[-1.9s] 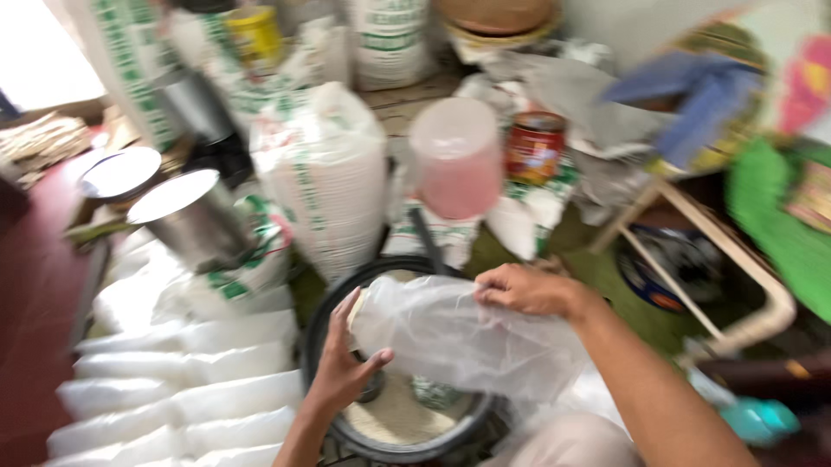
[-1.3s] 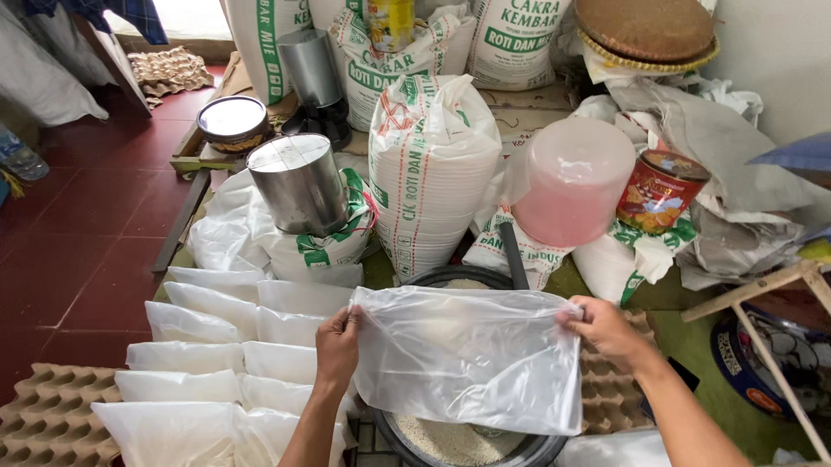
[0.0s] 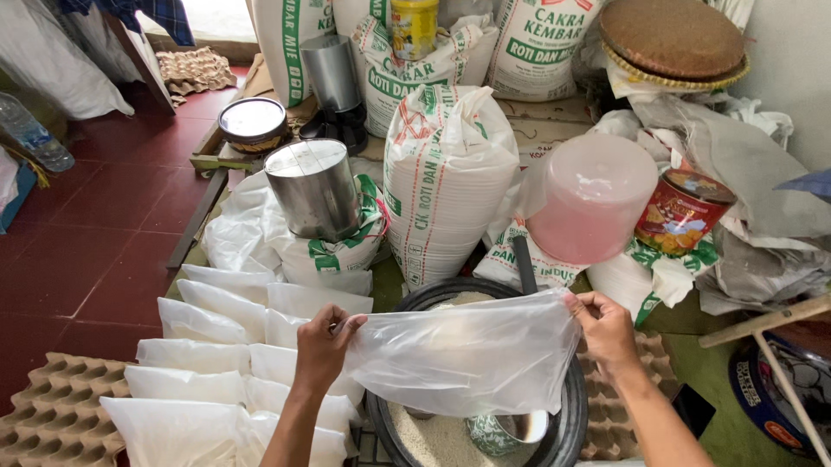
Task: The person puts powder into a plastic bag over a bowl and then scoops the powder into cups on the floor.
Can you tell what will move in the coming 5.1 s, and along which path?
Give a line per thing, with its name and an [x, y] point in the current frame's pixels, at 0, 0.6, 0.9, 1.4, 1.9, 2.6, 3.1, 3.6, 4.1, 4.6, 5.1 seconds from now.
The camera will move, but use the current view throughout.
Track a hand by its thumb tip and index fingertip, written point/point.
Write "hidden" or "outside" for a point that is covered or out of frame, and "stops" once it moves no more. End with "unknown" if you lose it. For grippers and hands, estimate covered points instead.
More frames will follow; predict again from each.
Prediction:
translucent plastic bag: [461, 353] [466, 344] [477, 349] [457, 344] [460, 320] [455, 334] [459, 330] [460, 345] [460, 350] [466, 363] [463, 385]
left hand: [363, 317]/[344, 331] [351, 320]/[341, 333] [376, 339]/[372, 322] [343, 312]/[337, 346] [383, 352]/[386, 358] [361, 341]/[358, 369] [354, 340]/[355, 362] [382, 356]/[368, 369] [380, 364]/[367, 383] [381, 355]/[372, 357] [404, 341]/[407, 343]
right hand: [566, 298]/[565, 307] [567, 294]/[582, 323] [590, 282]/[564, 281] [555, 297]/[551, 314] [545, 331]/[539, 321] [552, 368]/[548, 362] [559, 352]/[566, 367] [543, 358]/[545, 353] [543, 342]/[561, 332] [559, 381]/[568, 390] [452, 355]/[452, 303]

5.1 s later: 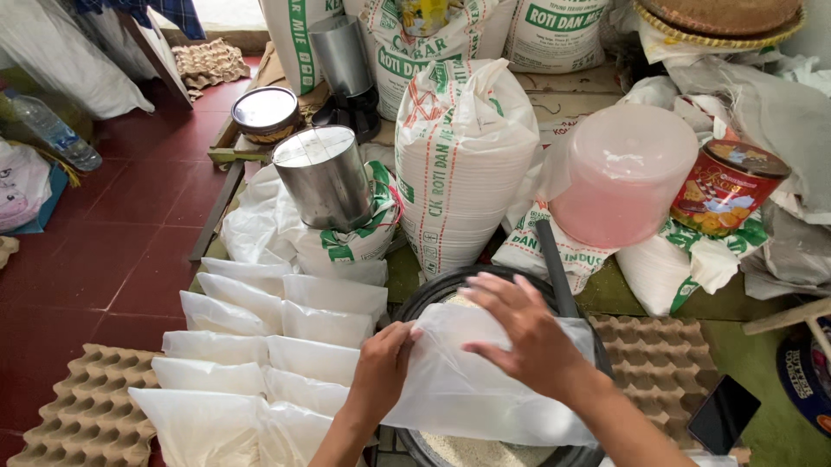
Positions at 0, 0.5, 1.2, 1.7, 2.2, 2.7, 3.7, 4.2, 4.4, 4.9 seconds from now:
translucent plastic bag: [478, 379] [480, 379] [469, 376] [459, 364] [458, 379] [446, 377] [445, 345] [460, 349] [451, 346] [456, 342]
left hand: [415, 334]/[419, 335] [424, 353]/[406, 345] [404, 349]/[389, 358] [376, 332]/[368, 350] [398, 312]/[404, 318] [321, 303]/[324, 312] [305, 303]/[308, 310] [347, 311]/[326, 288] [347, 310]/[331, 289] [344, 316]/[339, 305]
right hand: [464, 349]/[463, 294] [439, 279]/[474, 298] [445, 273]/[443, 280] [443, 280]/[482, 291] [414, 320]/[436, 328] [507, 344]/[516, 341] [554, 290]/[556, 286] [558, 289]/[574, 283] [557, 287]/[554, 284] [561, 277]/[551, 281]

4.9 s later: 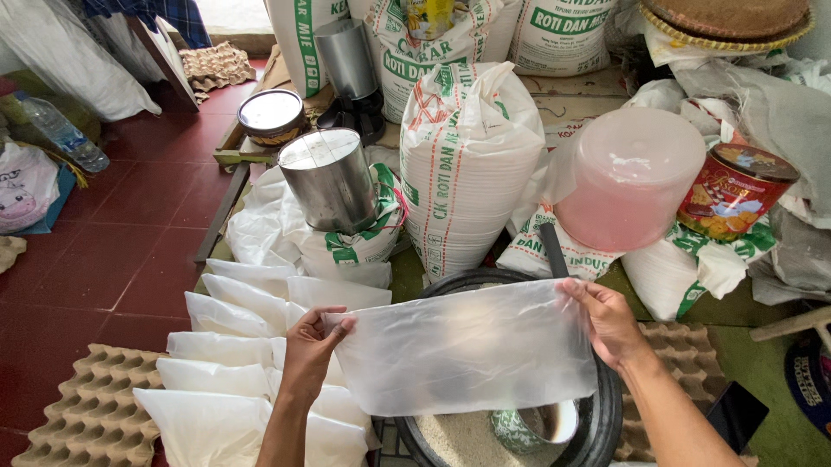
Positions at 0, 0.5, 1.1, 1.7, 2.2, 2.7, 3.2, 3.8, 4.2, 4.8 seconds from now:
translucent plastic bag: [462, 348] [457, 341] [472, 345] [457, 349] [463, 346] [443, 344] [432, 343] [449, 336] [455, 333] [459, 324]
left hand: [350, 320]/[346, 310] [321, 307]/[336, 317] [337, 309]/[359, 321] [327, 310]/[330, 321] [329, 308]/[333, 318] [321, 307]/[325, 318] [320, 310]/[326, 320] [322, 313]/[332, 318] [320, 313]/[329, 318] [356, 323]/[356, 332]
right hand: [568, 283]/[558, 287] [569, 286]/[573, 271] [573, 282]/[565, 282] [556, 310]/[542, 308] [543, 318]/[539, 301] [544, 317]/[538, 313] [529, 312]/[522, 314] [541, 308]/[526, 292] [554, 301]/[545, 300] [552, 314]/[544, 318]

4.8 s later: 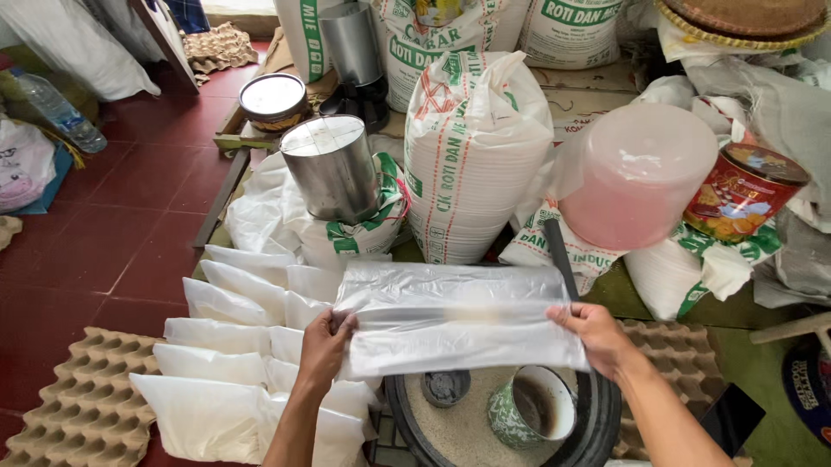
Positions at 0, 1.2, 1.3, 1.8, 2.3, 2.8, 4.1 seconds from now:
translucent plastic bag: [460, 319] [467, 312] [467, 318] [466, 331] [472, 336] [472, 351] [462, 364]
left hand: [355, 316]/[355, 325] [392, 333]/[384, 333] [392, 341]/[383, 340] [372, 364]/[363, 367] [378, 347]/[374, 361] [382, 348]/[372, 345] [368, 362]/[359, 357]
right hand: [554, 312]/[545, 316] [573, 355]/[569, 360] [575, 364]/[568, 365] [567, 393]/[563, 384] [564, 387]/[567, 401] [564, 409]/[577, 404] [567, 382]/[568, 398]

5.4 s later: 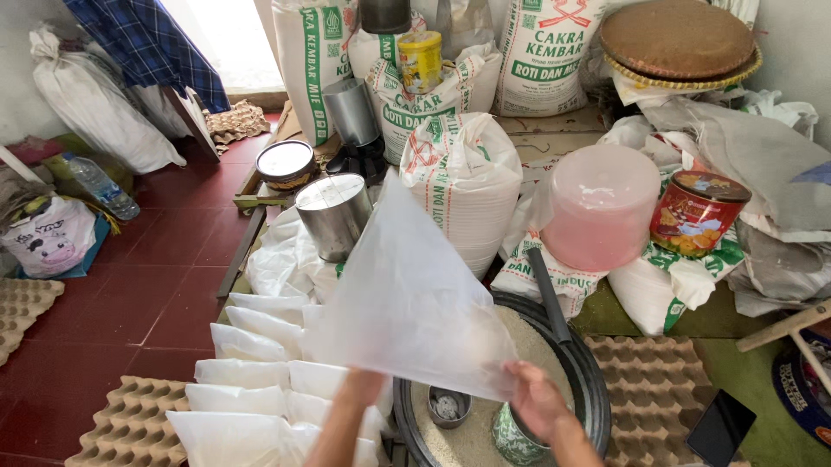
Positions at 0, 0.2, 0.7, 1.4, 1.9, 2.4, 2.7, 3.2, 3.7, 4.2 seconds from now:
translucent plastic bag: [409, 301] [432, 280] [487, 305] [480, 298] [484, 307] [495, 296] [477, 303] [465, 281] [493, 305] [491, 337]
metal measuring cup: [469, 345] [469, 345] [469, 345] [469, 345] [469, 345] [469, 345] [468, 350] [475, 334] [497, 388] [518, 418]
left hand: [332, 316]/[372, 317] [422, 331]/[445, 333] [446, 331]/[461, 335] [435, 335]/[439, 332] [436, 349]/[442, 356] [456, 371]/[443, 322] [460, 369]/[457, 322] [476, 358]/[474, 311] [496, 381]/[484, 351] [500, 380]/[515, 394]
right hand: [506, 363]/[512, 377] [484, 372]/[466, 357] [508, 342]/[481, 343] [499, 340]/[489, 341] [497, 350]/[492, 354] [482, 383]/[486, 347] [467, 374]/[477, 327] [480, 360]/[488, 316] [502, 383]/[503, 356] [506, 385]/[509, 402]

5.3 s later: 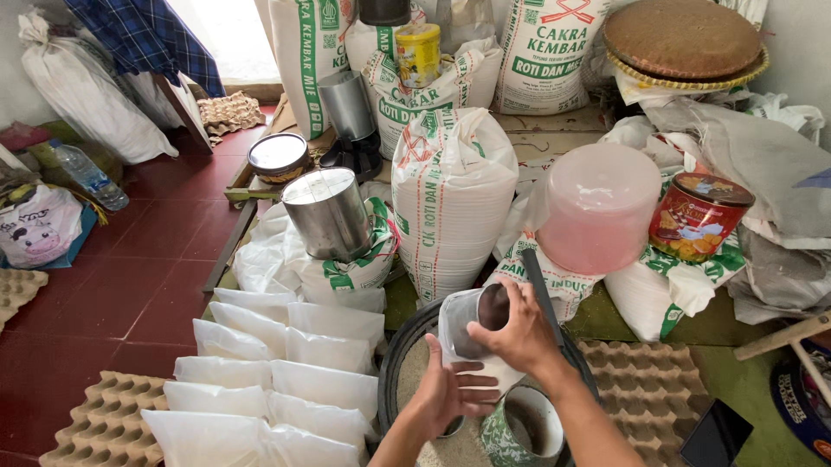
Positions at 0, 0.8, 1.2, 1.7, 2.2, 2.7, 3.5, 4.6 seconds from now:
translucent plastic bag: [478, 357] [483, 354] [475, 351] [479, 353] [480, 353] [472, 324] [488, 339] [480, 326]
metal measuring cup: [478, 320] [562, 354] [560, 396] [545, 420] stops
left hand: [426, 336]/[487, 369] [453, 346]/[458, 332] [431, 315]/[427, 310] [433, 321]/[430, 316] [416, 308]/[422, 319] [399, 297]/[398, 291] [418, 305]/[419, 298] [439, 353]/[419, 280]
right hand: [469, 328]/[497, 280] [576, 337]/[573, 299] [541, 388]/[568, 357] [530, 414]/[560, 388] [548, 418]/[527, 366] [571, 299]/[573, 303] [564, 323]/[566, 319] [518, 346]/[556, 283]

